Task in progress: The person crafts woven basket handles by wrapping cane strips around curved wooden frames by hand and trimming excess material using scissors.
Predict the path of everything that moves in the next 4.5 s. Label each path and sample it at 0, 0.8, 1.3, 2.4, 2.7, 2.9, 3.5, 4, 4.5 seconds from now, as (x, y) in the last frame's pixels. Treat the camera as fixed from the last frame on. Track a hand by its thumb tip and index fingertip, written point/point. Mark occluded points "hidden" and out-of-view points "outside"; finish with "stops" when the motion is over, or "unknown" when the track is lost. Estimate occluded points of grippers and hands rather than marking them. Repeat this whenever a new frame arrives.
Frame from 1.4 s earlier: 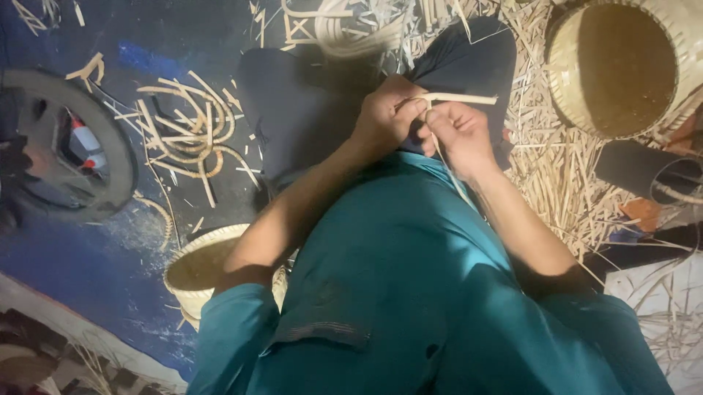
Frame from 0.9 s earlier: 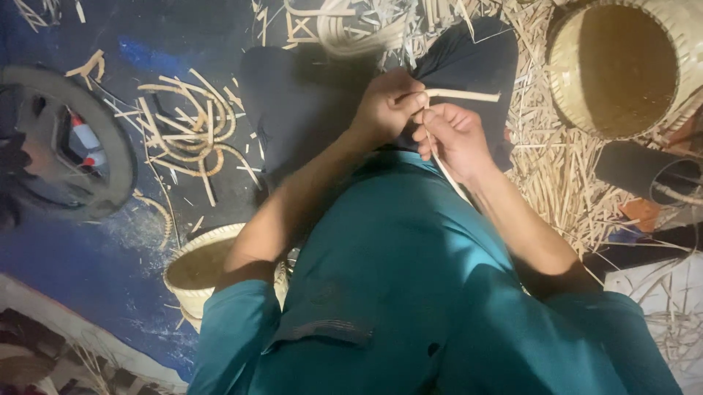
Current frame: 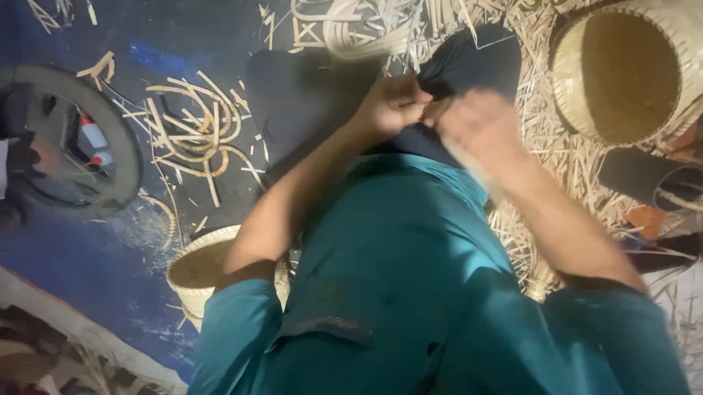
curved wooden handle frame: (431, 102) (453, 121) (439, 100) (441, 110) (451, 127) (449, 125) (445, 98) (447, 96) (437, 111)
long thin cane strip: (470, 167) (552, 127) (480, 136) (465, 135) (482, 97) (506, 117) (485, 131) (460, 172) (464, 170)
left hand: (426, 109)/(423, 105) (437, 121)/(447, 122) (421, 100)/(424, 95) (430, 115)/(431, 117) (435, 128)/(440, 123) (432, 123)/(441, 120) (427, 99)/(431, 98) (429, 95)/(431, 94) (429, 113)/(432, 112)
right hand: (438, 125)/(435, 118) (437, 107)/(438, 122) (536, 112)/(539, 112) (437, 106)/(444, 104) (445, 95)/(445, 105) (442, 98)/(442, 111) (530, 114)/(519, 127) (429, 132)/(435, 119) (438, 122)/(443, 115)

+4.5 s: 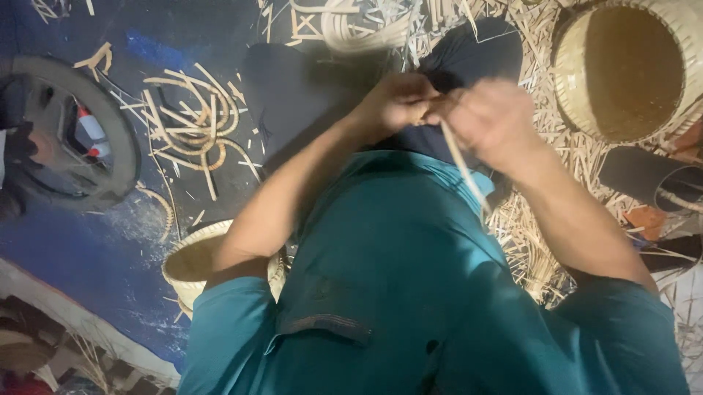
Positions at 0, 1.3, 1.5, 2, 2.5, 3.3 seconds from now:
curved wooden handle frame: (437, 108) (447, 98) (447, 88) (444, 104) (456, 119) (449, 89)
long thin cane strip: (464, 167) (486, 129) (485, 139) (477, 149) (534, 83) (454, 188)
left hand: (429, 109)/(432, 108) (427, 100)/(430, 101) (423, 92)/(429, 90) (437, 112)/(429, 113) (435, 122)/(442, 116) (425, 96)/(434, 91)
right hand: (438, 119)/(443, 111) (555, 139)/(562, 145) (597, 114)/(598, 100) (443, 112)/(446, 102) (443, 94)/(442, 107) (564, 113)/(585, 125)

